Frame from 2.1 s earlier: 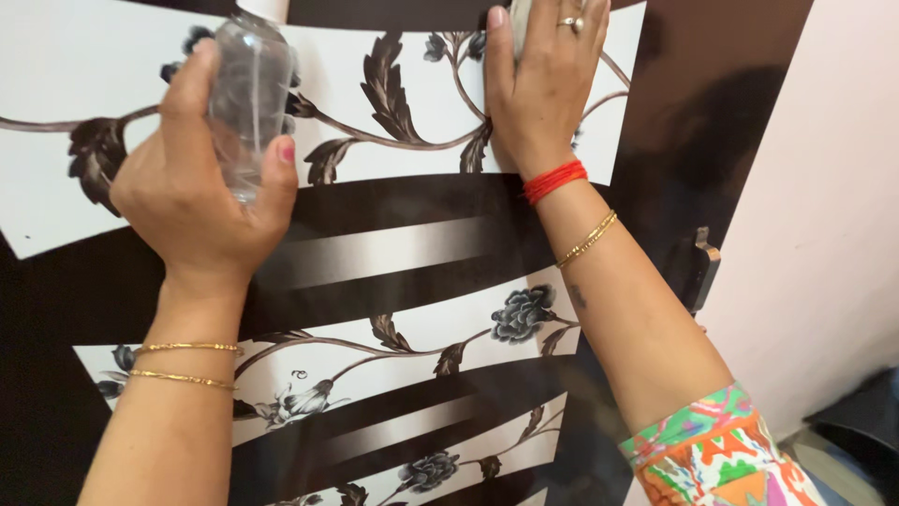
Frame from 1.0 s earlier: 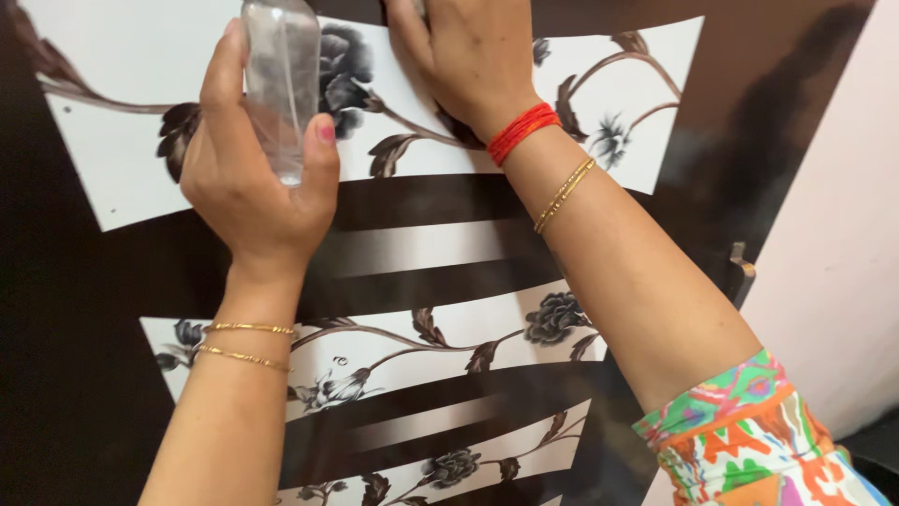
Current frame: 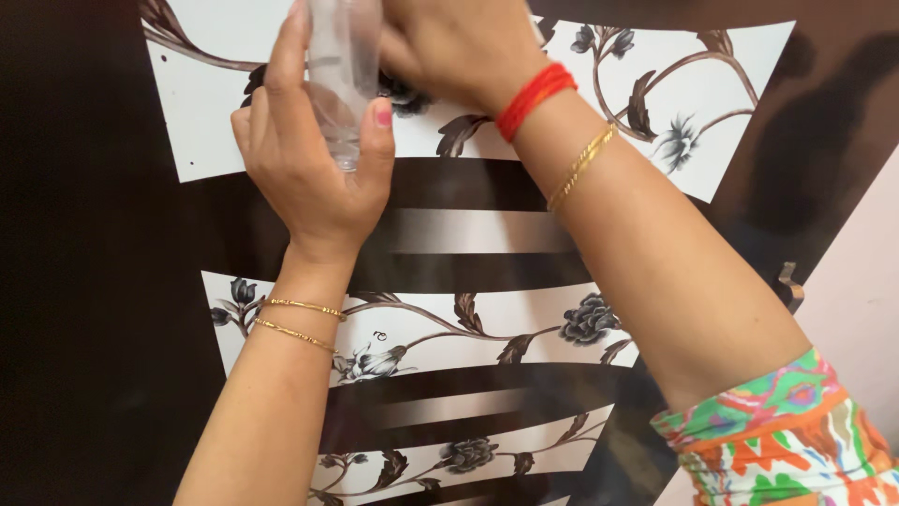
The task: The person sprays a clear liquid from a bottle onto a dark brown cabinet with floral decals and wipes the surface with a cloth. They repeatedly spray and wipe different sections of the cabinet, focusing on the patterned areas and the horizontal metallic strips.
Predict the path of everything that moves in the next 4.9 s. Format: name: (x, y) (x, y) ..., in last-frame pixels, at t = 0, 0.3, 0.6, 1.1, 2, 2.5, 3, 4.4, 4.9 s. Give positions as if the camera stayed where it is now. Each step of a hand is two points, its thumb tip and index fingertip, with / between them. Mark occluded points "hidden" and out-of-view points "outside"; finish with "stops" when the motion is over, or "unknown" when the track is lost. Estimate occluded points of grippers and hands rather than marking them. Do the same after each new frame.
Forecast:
clear spray bottle with white nozzle: (344, 45) (320, 43) (322, 46) (330, 47) (318, 77) (325, 72) (318, 72) (471, 51) (482, 72)
beige cloth: (439, 76) (453, 114) (487, 77) (517, 109) (592, 108) (601, 110) (631, 136) (703, 98) (612, 163)
left hand: (383, 103)/(291, 25) (367, 103)/(268, 26) (361, 108)/(274, 31) (371, 107)/(287, 31) (358, 130)/(281, 49) (365, 128)/(289, 46) (355, 135)/(285, 54) (465, 124)/(431, 51) (482, 137)/(450, 52)
right hand: (365, 52)/(386, 31) (439, 179)/(429, 96) (435, 170)/(467, 63) (438, 171)/(491, 75) (496, 155)/(564, 77) (507, 157)/(576, 78) (546, 173)/(614, 106) (606, 146)/(688, 74) (560, 206)/(603, 137)

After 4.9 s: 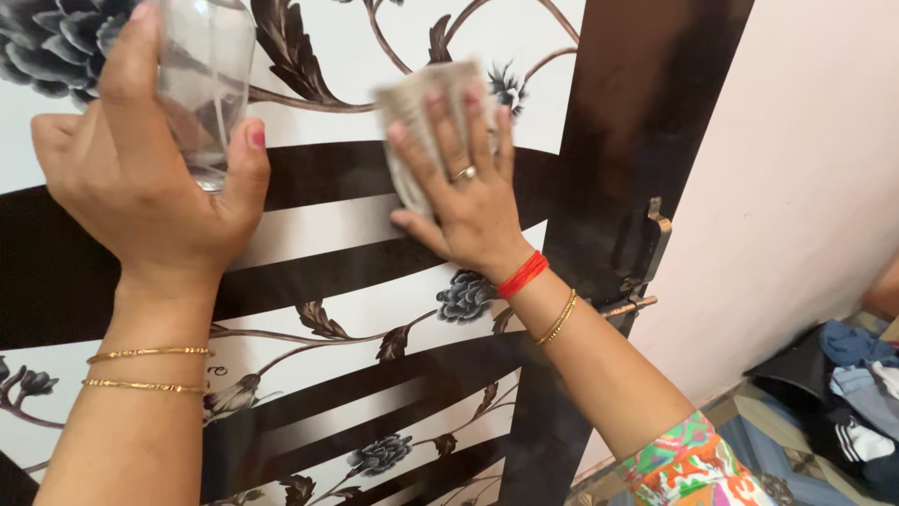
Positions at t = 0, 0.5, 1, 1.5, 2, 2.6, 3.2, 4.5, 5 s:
clear spray bottle with white nozzle: (205, 59) (188, 60) (196, 68) (191, 100) (60, 161) (69, 158) (75, 159) outside outside
beige cloth: (437, 138) (381, 67) (432, 55) (422, 99) (312, 132) (316, 125) (266, 187) (88, 114) (64, 161)
left hand: (241, 142)/(143, 39) (226, 144)/(125, 42) (228, 144)/(129, 36) (227, 154)/(119, 71) (132, 210)/outside (139, 208)/outside (145, 212)/outside (75, 278)/outside (82, 284)/outside
right hand: (398, 195)/(418, 111) (354, 141)/(374, 51) (380, 112)/(417, 21) (371, 151)/(398, 74) (271, 210)/(277, 118) (276, 201)/(283, 105) (234, 251)/(222, 159) (32, 175)/outside (73, 263)/(35, 195)

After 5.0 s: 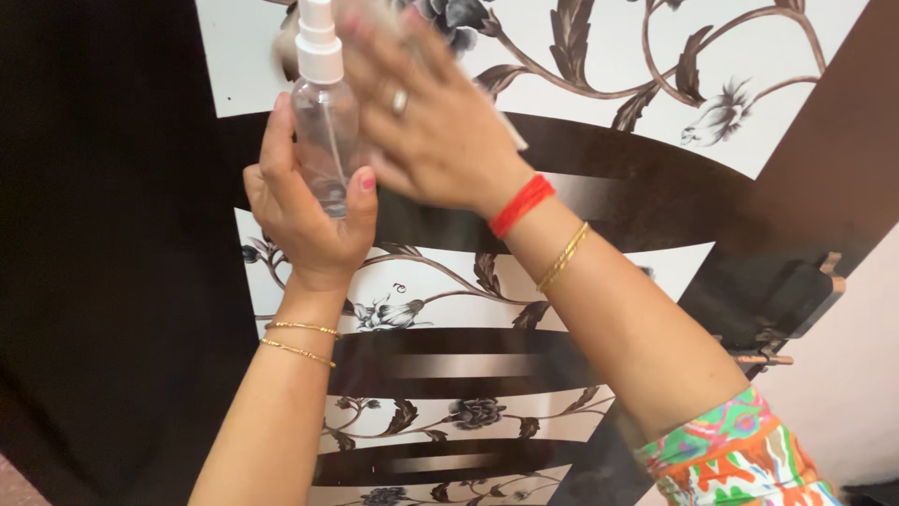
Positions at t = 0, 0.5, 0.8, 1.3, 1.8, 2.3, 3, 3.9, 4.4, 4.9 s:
clear spray bottle with white nozzle: (324, 112) (335, 142) (334, 187) (371, 224) (442, 222) (512, 298) (535, 330) (547, 361) (628, 390) (668, 408)
beige cloth: (386, 70) (494, 124) (487, 158) (430, 182) (389, 172) (406, 208) (347, 272) (436, 218) (472, 191) (471, 202)
left hand: (372, 169)/(283, 111) (371, 191)/(293, 138) (364, 230)/(296, 177) (390, 259)/(338, 206) (415, 299)/(371, 225) (430, 242)/(414, 196) (389, 276)/(337, 232) (467, 258)/(478, 206) (482, 237)/(489, 182) (499, 245)/(505, 181)
right hand: (359, 151)/(358, 91) (443, 179)/(455, 98) (434, 220)/(446, 149) (380, 270)/(395, 174) (428, 245)/(399, 228) (505, 309)/(508, 281) (511, 345)/(546, 296) (527, 369)/(537, 331) (617, 396)/(632, 352) (653, 411)/(673, 367)

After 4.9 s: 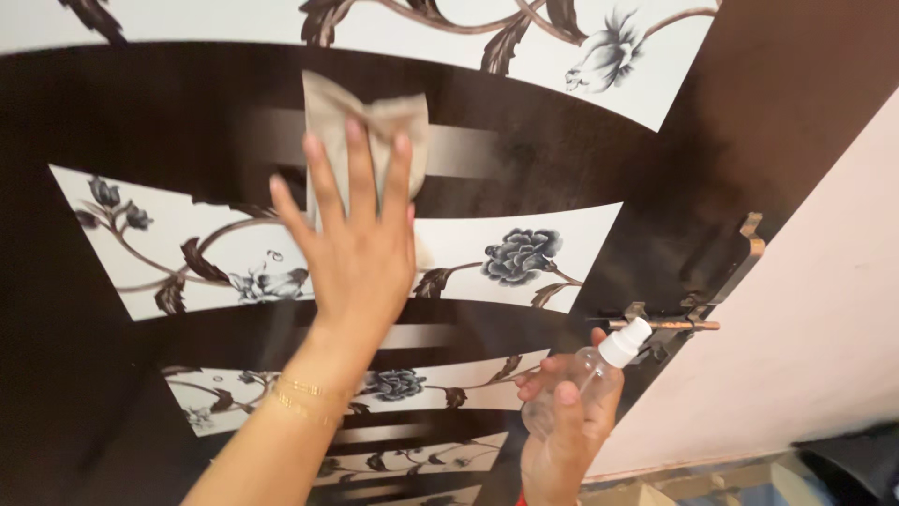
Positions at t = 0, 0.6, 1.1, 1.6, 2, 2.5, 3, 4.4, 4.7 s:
clear spray bottle with white nozzle: (587, 378) (599, 401) (586, 403) (578, 411) (586, 421) (575, 415) (568, 403) (585, 289) (587, 288)
beige cloth: (367, 162) (398, 181) (459, 179) (479, 156) (494, 138) (570, 132) (561, 182) (451, 116) (500, 118)
left hand: (408, 210)/(400, 135) (451, 230)/(417, 156) (454, 231)/(485, 166) (461, 204)/(504, 145) (471, 188)/(510, 129) (535, 187)/(591, 136) (534, 229)/(589, 186) (486, 170)/(480, 93) (506, 172)/(536, 108)
right hand: (568, 384)/(598, 334) (582, 412)/(614, 357) (568, 412)/(599, 357) (561, 425)/(592, 364) (565, 433)/(599, 370) (552, 427)/(586, 369) (548, 417)/(582, 356) (575, 306)/(573, 263) (578, 305)/(574, 263)

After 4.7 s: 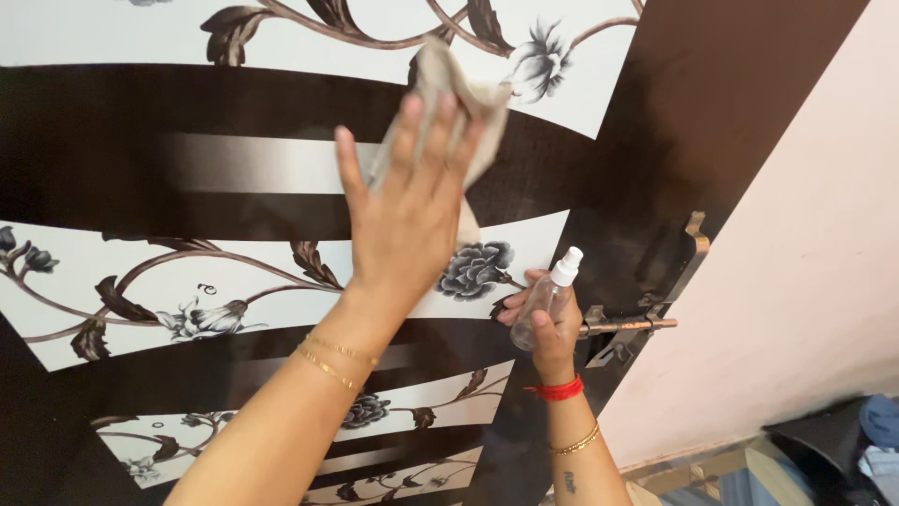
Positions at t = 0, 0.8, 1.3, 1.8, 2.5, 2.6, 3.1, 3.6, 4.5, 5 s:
clear spray bottle with white nozzle: (548, 298) (552, 296) (552, 295) (547, 294) (458, 261) (459, 259) (464, 256) (464, 259) (464, 260) (442, 223)
beige cloth: (444, 134) (456, 193) (386, 224) (299, 246) (228, 174) (283, 185) (289, 164) (202, 204) (256, 149) (392, 145)
left hand: (456, 187)/(478, 122) (446, 244)/(483, 191) (381, 272)/(400, 215) (321, 285)/(311, 225) (313, 216)/(243, 139) (334, 236)/(295, 162) (327, 214)/(300, 139) (285, 231)/(203, 164) (350, 192)/(293, 112) (409, 211)/(399, 138)
right hand: (539, 315)/(534, 274) (543, 311)/(539, 273) (542, 313)/(538, 271) (539, 308)/(539, 270) (442, 277)/(440, 241) (446, 274)/(444, 239) (447, 273)/(449, 237) (447, 274)/(450, 239) (447, 278)/(450, 240) (430, 254)/(425, 202)

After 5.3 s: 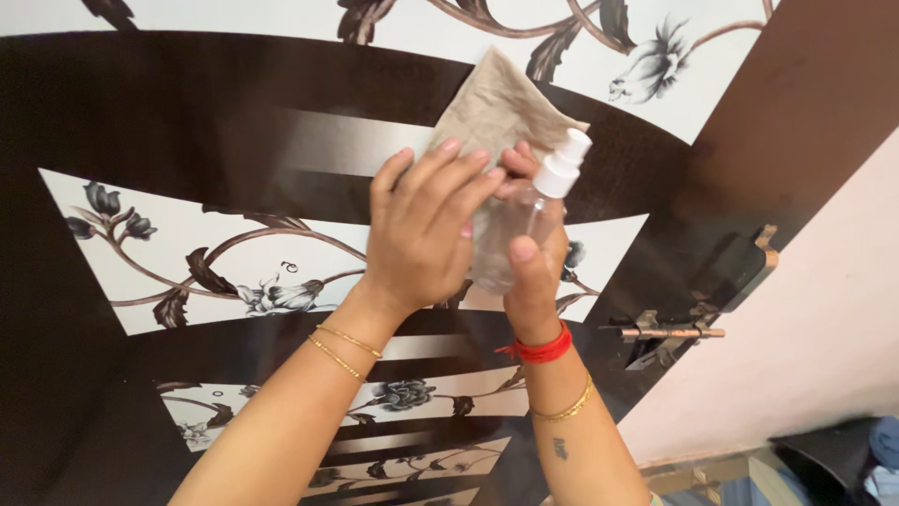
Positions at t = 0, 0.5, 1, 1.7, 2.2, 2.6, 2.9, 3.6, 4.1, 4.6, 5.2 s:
clear spray bottle with white nozzle: (528, 214) (465, 198) (402, 204) (341, 216) (323, 245) (310, 249) (311, 257) (326, 276) stops
beige cloth: (499, 134) (498, 154) (556, 234) (586, 244) (501, 253) (562, 261) (571, 264) (556, 243) (490, 285) (452, 289) (438, 262)
left hand: (477, 219)/(488, 165) (448, 266)/(425, 177) (410, 243)/(370, 179) (373, 263)/(314, 199) (337, 300)/(315, 243) (322, 296)/(294, 248) (325, 303)/(295, 255) (336, 319)/(295, 269) (341, 321)/(302, 271) (347, 319)/(309, 269) (344, 319)/(300, 269)
right hand: (525, 246)/(513, 170) (482, 254)/(482, 168) (479, 254)/(535, 231) (519, 247)/(581, 215) (435, 274)/(491, 230) (500, 287)/(556, 247) (509, 289)/(563, 247) (491, 270)/(549, 224) (429, 306)/(477, 264) (404, 322)/(432, 275) (396, 296)/(425, 247)

